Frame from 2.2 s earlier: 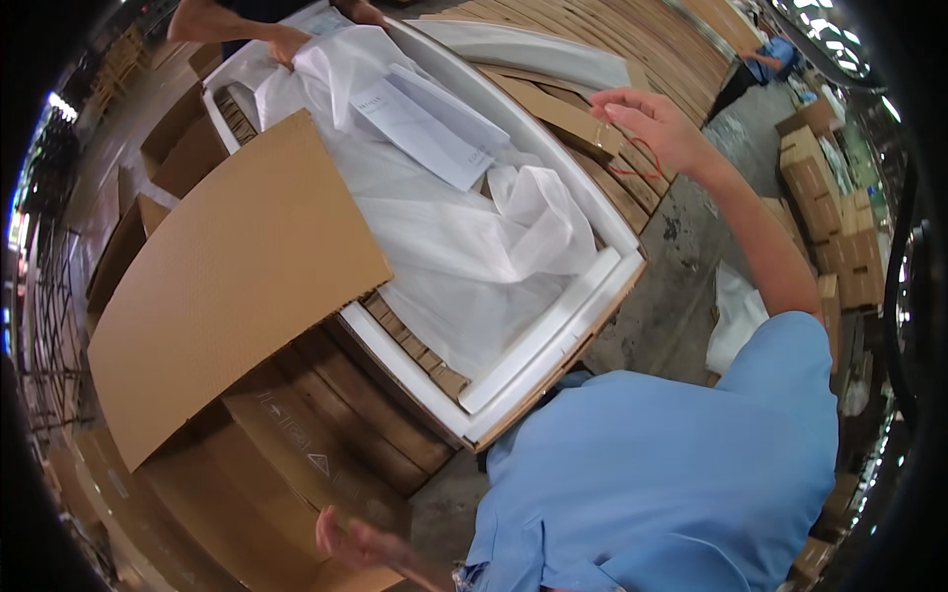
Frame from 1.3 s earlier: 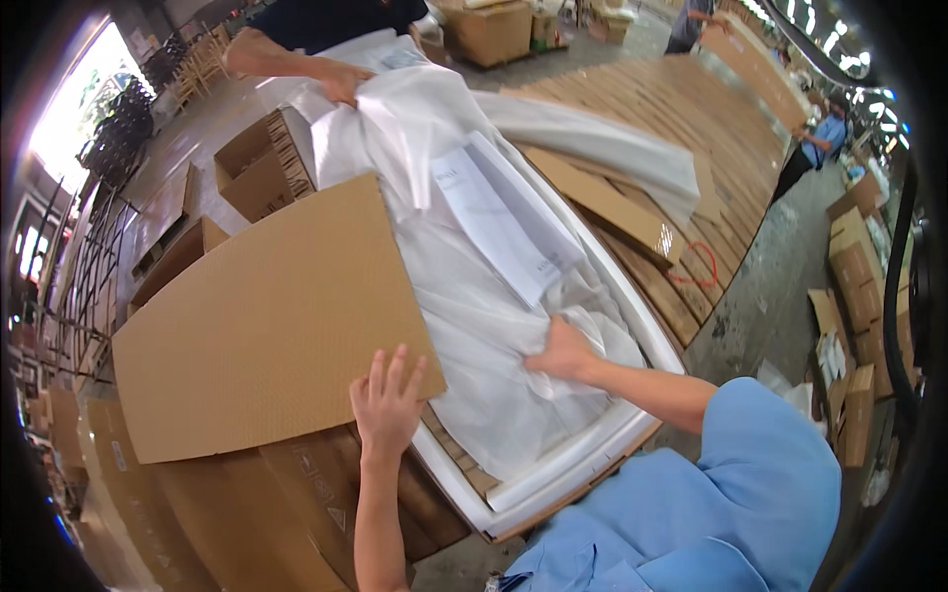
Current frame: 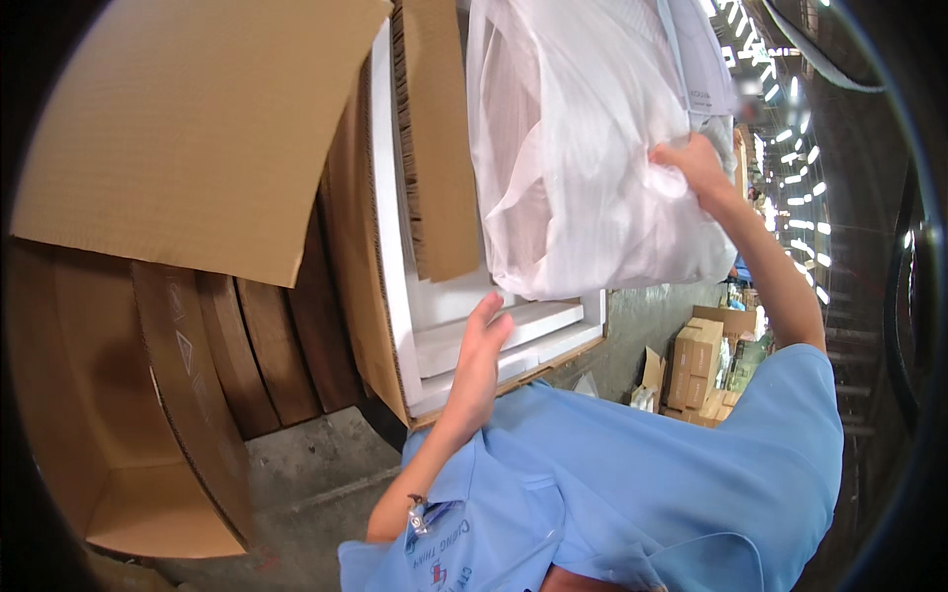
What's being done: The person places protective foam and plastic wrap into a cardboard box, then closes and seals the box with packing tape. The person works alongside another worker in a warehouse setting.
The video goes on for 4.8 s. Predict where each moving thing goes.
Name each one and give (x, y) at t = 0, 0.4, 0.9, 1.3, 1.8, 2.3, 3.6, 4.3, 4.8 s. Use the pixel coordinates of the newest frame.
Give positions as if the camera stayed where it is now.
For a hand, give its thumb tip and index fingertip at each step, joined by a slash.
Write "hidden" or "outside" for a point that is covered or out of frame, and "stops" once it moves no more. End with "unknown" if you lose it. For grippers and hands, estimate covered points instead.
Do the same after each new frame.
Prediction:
large bundle wrapped in white foam sheeting: (592, 126) (656, 129) (680, 161) (630, 179) (583, 170) (587, 174) (602, 188) (599, 183) (606, 203)
left hand: (498, 310)/(497, 290) (562, 209)/(547, 216) (651, 254)/(623, 228) (599, 265)/(570, 273) (542, 277)/(540, 282) (541, 272)/(537, 276) (563, 310)/(540, 301) (560, 317)/(541, 310) (575, 332)/(559, 318)
right hand: (654, 156)/(656, 145) (681, 163)/(679, 156) (689, 201)/(687, 195) (639, 235)/(644, 220) (614, 247)/(616, 233) (618, 247)/(619, 234) (621, 246)/(632, 225) (615, 240)/(630, 223) (624, 255)/(637, 233)

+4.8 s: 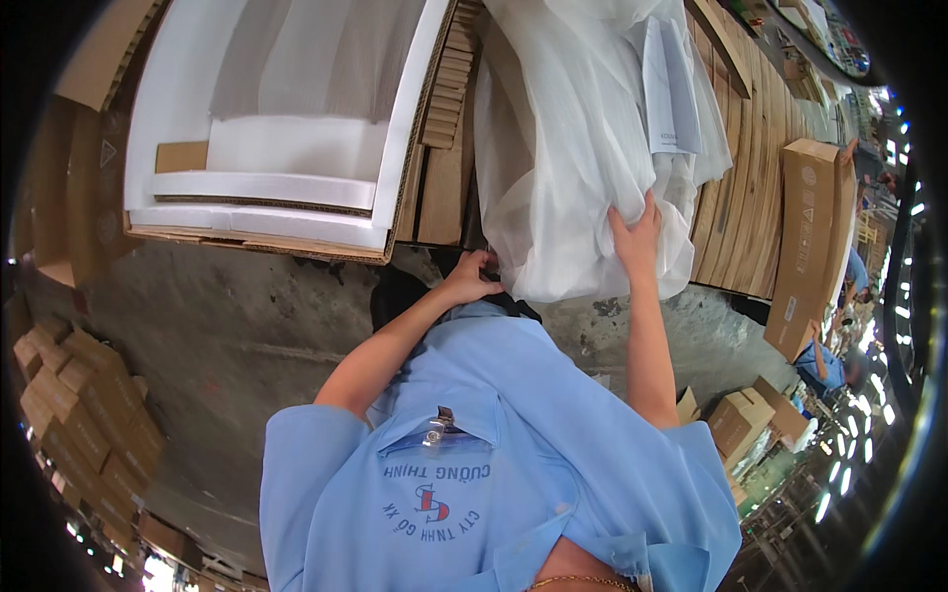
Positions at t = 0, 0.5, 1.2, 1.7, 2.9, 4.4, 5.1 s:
large bundle wrapped in white foam sheeting: (585, 111) (581, 109) (579, 93) (582, 97) (581, 119) (577, 118) (581, 83)
left hand: (501, 291)/(495, 264) (509, 278)/(503, 267) (354, 290)/(345, 268) (266, 211)/(259, 184) (276, 201)/(269, 185) (403, 52)/(420, 25) (374, 151)/(375, 116)

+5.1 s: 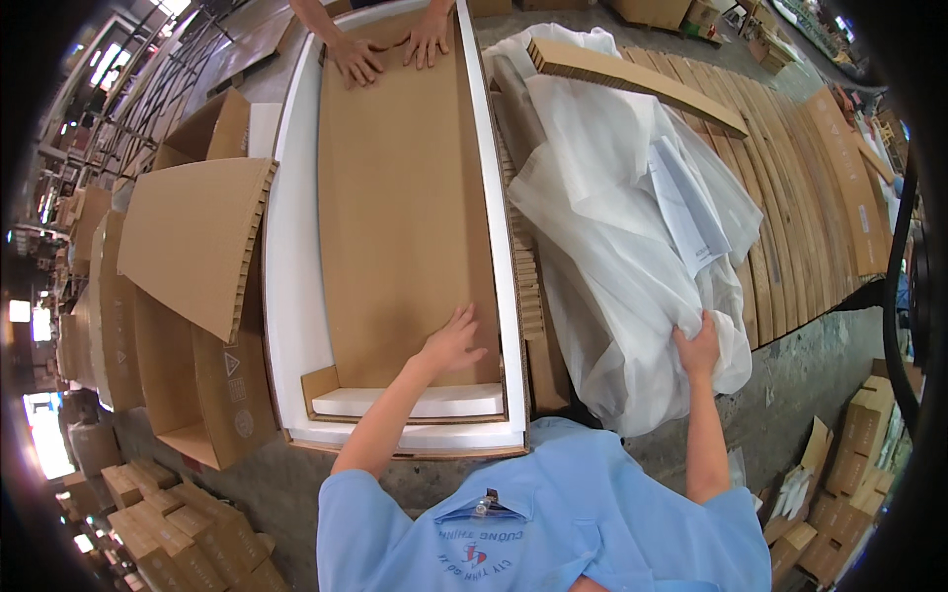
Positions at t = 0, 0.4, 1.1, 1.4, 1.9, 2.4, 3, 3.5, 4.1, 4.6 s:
large bundle wrapped in white foam sheeting: (622, 229) (627, 224) (628, 245) (626, 234) (631, 264) (631, 265) (625, 236) (627, 228) (663, 222) (649, 245)
white rectangular foam block: (410, 401) (404, 398) (406, 395) (404, 399) (410, 409) (286, 380) (387, 392) (403, 385) (716, 405) (762, 303)
left hand: (485, 354)/(474, 321) (472, 385)/(456, 382) (437, 409)/(447, 378) (423, 418)/(427, 396) (421, 428)/(429, 409) (269, 424)/(272, 373) (397, 414)/(419, 388) (376, 423)/(372, 403) (689, 449)/(715, 451) (735, 323)/(748, 320)
right hand: (680, 329)/(708, 310) (673, 321)/(703, 303) (677, 323)/(706, 305) (675, 327)/(705, 309) (683, 332)/(713, 313) (678, 328)/(708, 311) (672, 327)/(701, 308) (668, 327)/(696, 307) (669, 331)/(693, 312) (643, 327)/(654, 308)

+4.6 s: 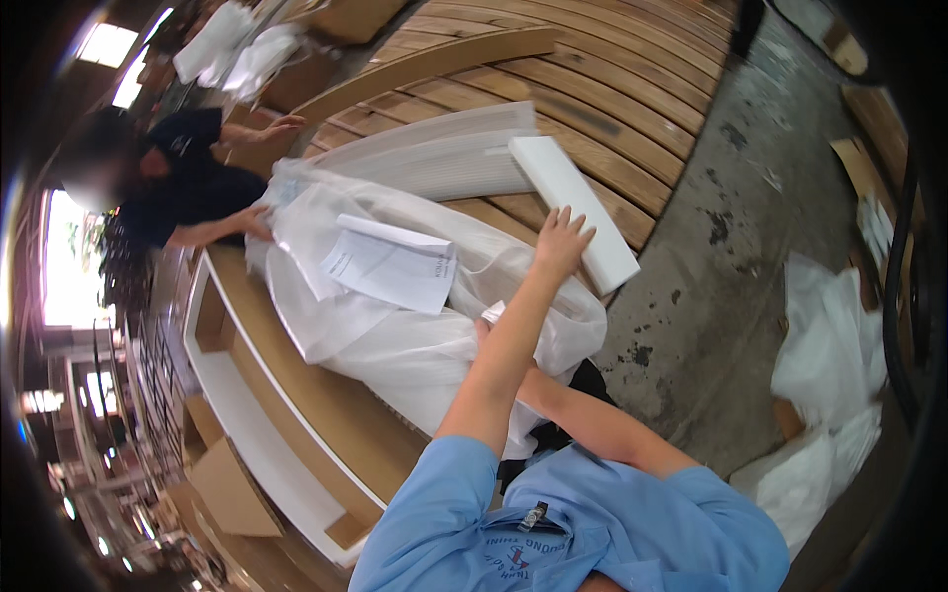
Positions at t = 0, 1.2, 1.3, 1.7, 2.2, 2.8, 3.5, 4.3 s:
large bundle wrapped in white foam sheeting: (415, 296) (387, 265) (385, 262) (294, 312) (291, 433) (293, 448) (280, 405) (329, 424)
white rectangular foam block: (575, 210) hidden hidden hidden (517, 298) stops
left hand: (582, 249)/(593, 230) (489, 435)/(506, 420) (491, 431)/(506, 419) (393, 503)/(405, 483) (338, 544)/(342, 533) (348, 563)/(323, 545) (367, 536)/(338, 520) (342, 551)/(328, 546)
right hand: (471, 359)/(477, 328) (455, 333)/(452, 281) (447, 326)/(443, 272) (309, 393)/(300, 321) (272, 509)/(273, 471) (281, 498)/(281, 462) (309, 480)/(308, 448) (285, 485)/(289, 459)

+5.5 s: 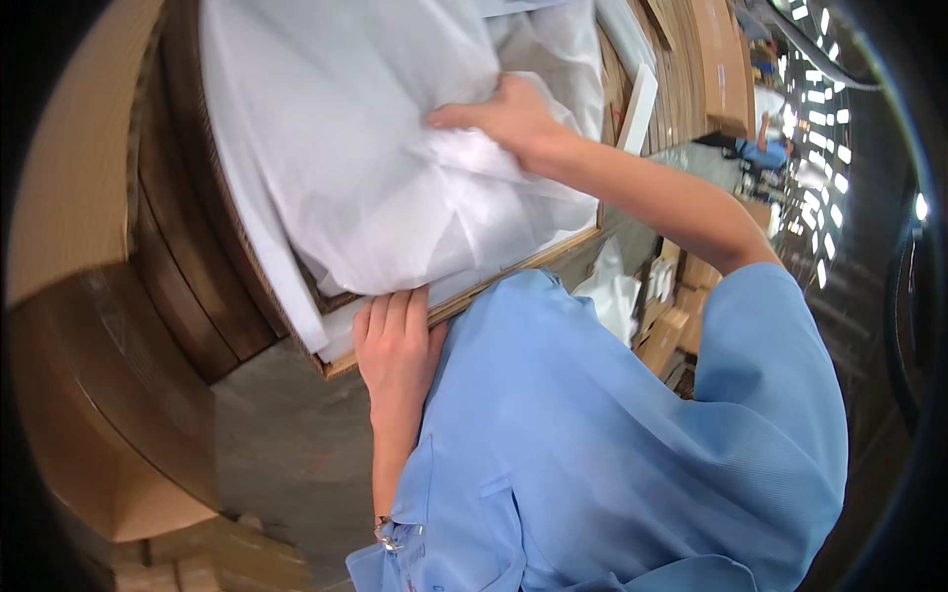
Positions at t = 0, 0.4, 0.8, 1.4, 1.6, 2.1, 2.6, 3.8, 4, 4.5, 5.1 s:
large bundle wrapped in white foam sheeting: (407, 104) (349, 38) (349, 13) outside stops
white rectangular foam block: (638, 111) (638, 111) (638, 111) (638, 111) (638, 111) (638, 111) (632, 109) (439, 270) (441, 258) (434, 260) (413, 277)
left hand: (432, 328)/(421, 285) (396, 335)/(378, 302) (371, 181)/(333, 129) (306, 256)/(263, 196) (307, 259)/(249, 209) (259, 229)/(206, 221) (230, 249)/(194, 264) (344, 316)/(335, 255) (336, 302)/(330, 263) (325, 322)/(329, 284) (330, 326)/(328, 286)
right hand: (446, 133)/(462, 106) (387, 139)/(407, 116) (442, 166)/(448, 97) (458, 190)/(446, 142) (455, 190)/(447, 141) (562, 191)/(563, 180) (592, 136)/(617, 136) (540, 223)/(535, 187) (536, 225)/(529, 192) (521, 228)/(512, 199) (495, 260)/(473, 225)

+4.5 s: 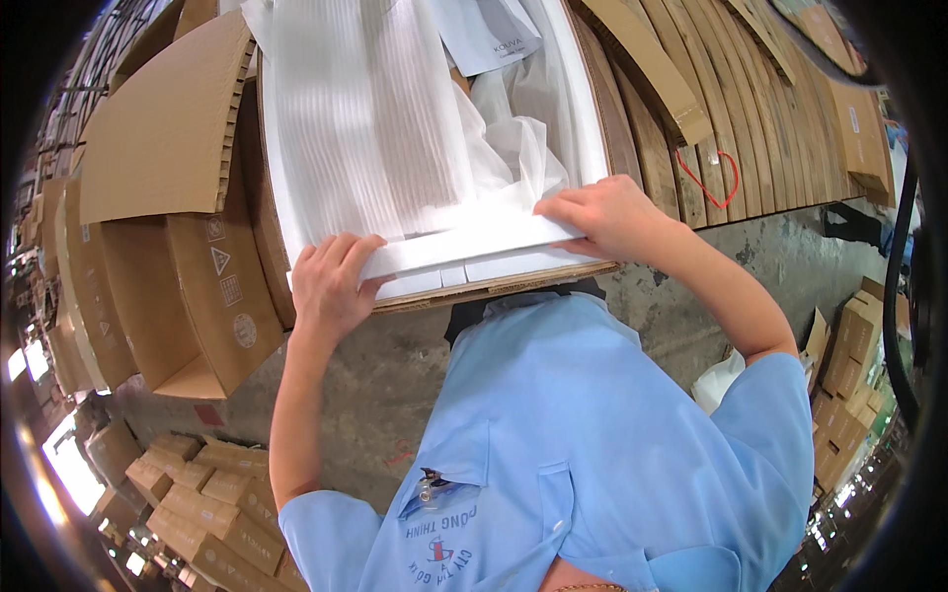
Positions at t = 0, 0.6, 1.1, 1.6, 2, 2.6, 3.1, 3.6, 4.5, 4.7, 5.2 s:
white rectangular foam block: (452, 246) (454, 266) (441, 256) stops
left hand: (372, 278)/(374, 247) (385, 289)/(386, 256) (366, 235)/(337, 194) (371, 244)/(354, 203) (359, 222)/(337, 183) (358, 197)/(314, 186) (352, 189)/(313, 186) (390, 168)/(353, 149) (452, 184)/(401, 164) unknown
right hand: (565, 243)/(550, 211) (545, 274)/(524, 236) (462, 217)/(446, 171) (450, 230)/(439, 195) (440, 216)/(434, 189) (582, 267)/(579, 258) (566, 252)/(561, 247) (746, 60)/(753, 66) (741, 26)/(752, 29) (741, 29)/(755, 34) (747, 30)/(761, 37)

